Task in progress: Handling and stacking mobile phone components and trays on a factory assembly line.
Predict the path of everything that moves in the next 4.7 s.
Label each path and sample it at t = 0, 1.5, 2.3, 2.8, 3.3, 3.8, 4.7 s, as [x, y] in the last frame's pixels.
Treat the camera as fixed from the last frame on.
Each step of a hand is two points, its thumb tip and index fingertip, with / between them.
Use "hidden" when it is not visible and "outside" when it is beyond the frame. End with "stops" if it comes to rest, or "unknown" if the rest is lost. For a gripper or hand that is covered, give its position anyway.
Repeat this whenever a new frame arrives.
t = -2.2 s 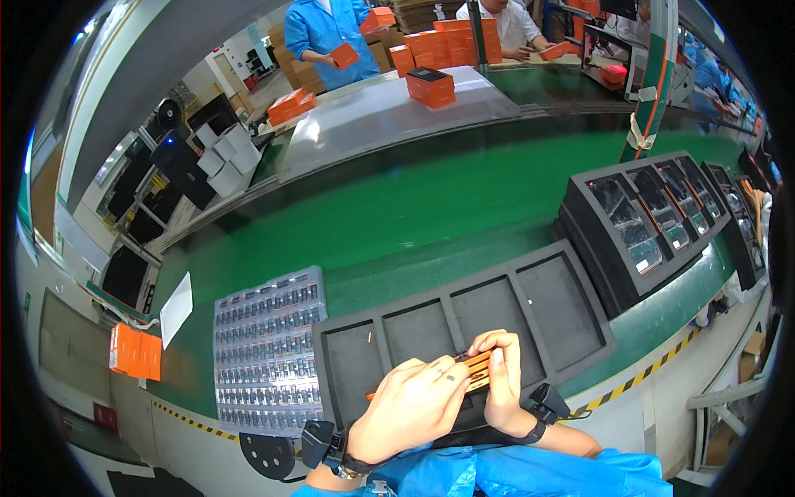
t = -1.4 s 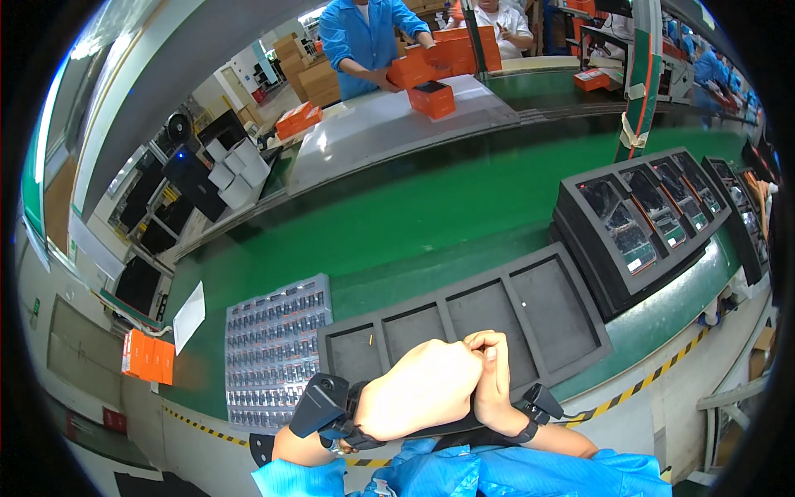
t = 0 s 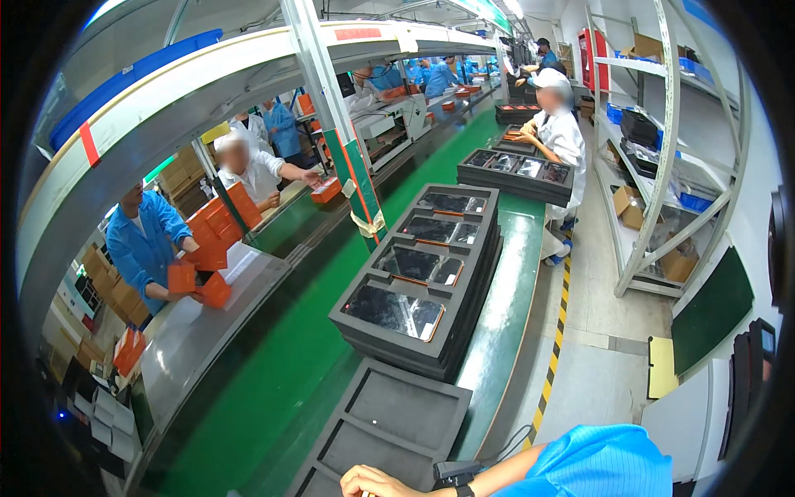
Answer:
left hand: outside outside outside outside outside outside/[382, 496] outside
right hand: outside [377, 495]/[368, 480] [376, 485]/[363, 488] [372, 487]/[363, 489] [372, 486]/[362, 489] [378, 479]/[364, 488] [377, 477]/[365, 487]

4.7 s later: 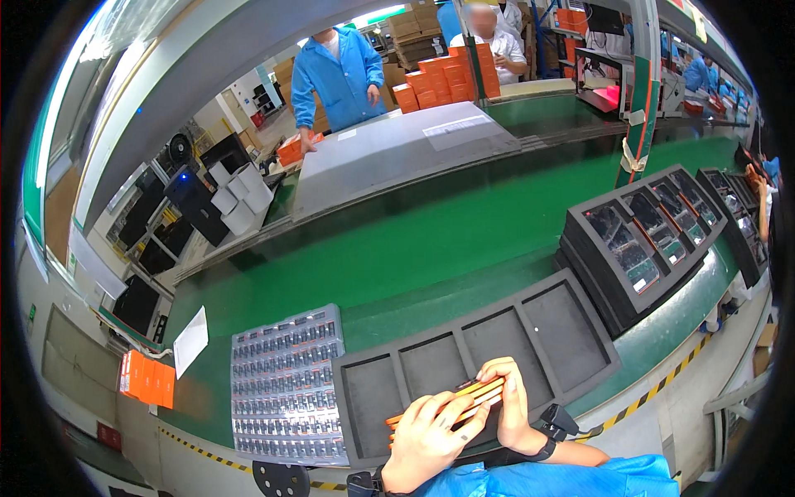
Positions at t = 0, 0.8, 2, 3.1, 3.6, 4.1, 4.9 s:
orange-edged smartphone: [478, 409] [480, 407] [485, 406] [460, 413] [418, 360] [449, 388] [470, 367]
orange-edged smartphone: hidden hidden hidden [458, 410] [431, 407] [406, 404] [432, 391]
orange-edged smartphone: hidden hidden hidden [457, 400] [425, 398] [394, 394] [373, 411]
orange-edged smartphone: hidden hidden hidden [456, 393] [418, 389] [381, 384] [331, 400]
left hand: [469, 422]/[484, 407] [474, 425]/[488, 410] [475, 426]/[488, 410] [449, 430]/[437, 393] [438, 393]/[418, 377] [400, 413]/[408, 403] [356, 420]/[349, 417]
right hand: [512, 380]/[485, 380] [506, 378]/[487, 380] [507, 378]/[487, 384] [485, 381]/[487, 373] [432, 422]/[460, 357] [439, 420]/[448, 386] [465, 390]/[479, 349]

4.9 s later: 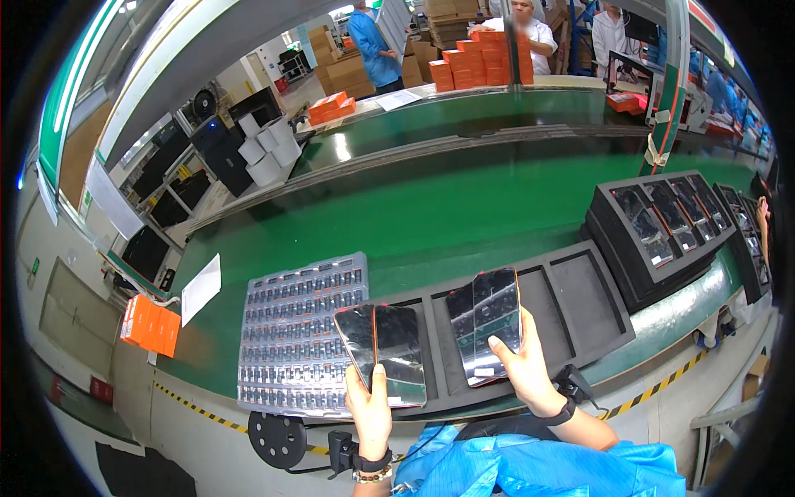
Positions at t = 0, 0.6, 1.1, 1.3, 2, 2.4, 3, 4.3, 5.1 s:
orange-edged smartphone: [497, 321] [580, 304] [590, 293] [580, 299] [583, 301] [583, 301] [585, 300] [550, 212] [550, 212]
orange-edged smartphone: [465, 335] [473, 331] [473, 331] [473, 331] [473, 331] [473, 331] [477, 329] [453, 236] [453, 236]
orange-edged smartphone: [400, 355] [405, 351] [405, 351] [405, 351] [405, 351] [405, 351] [408, 343] [398, 249] [398, 249]
orange-edged smartphone: [356, 343] [330, 352] [508, 327] [526, 319] [534, 317] [534, 317] [532, 316] [505, 222] [505, 222]
black four-slot foam tray: [482, 335] [482, 335] [482, 335] [482, 335] [482, 335] [482, 335] [506, 323] [480, 231] [480, 231]
black foam tray of four phones: [671, 219] [671, 219] [671, 219] [671, 219] [671, 219] [671, 219] [671, 219] [671, 219] [636, 283]
left hand: [378, 367]/[370, 364] [333, 372]/[328, 364] [501, 346]/[494, 324] [528, 346]/[503, 313] [495, 392]/[497, 371] [487, 398]/[495, 379] [440, 405]/[450, 405] [477, 349]/[462, 327] [525, 325]/[537, 313]
right hand: [492, 342]/[507, 303] [578, 325]/[604, 284] [598, 309]/[607, 271] [591, 307]/[599, 275] [653, 297]/[668, 262] [654, 290]/[664, 270] [605, 352]/[593, 350] [608, 313]/[635, 276] [569, 390]/[566, 368]

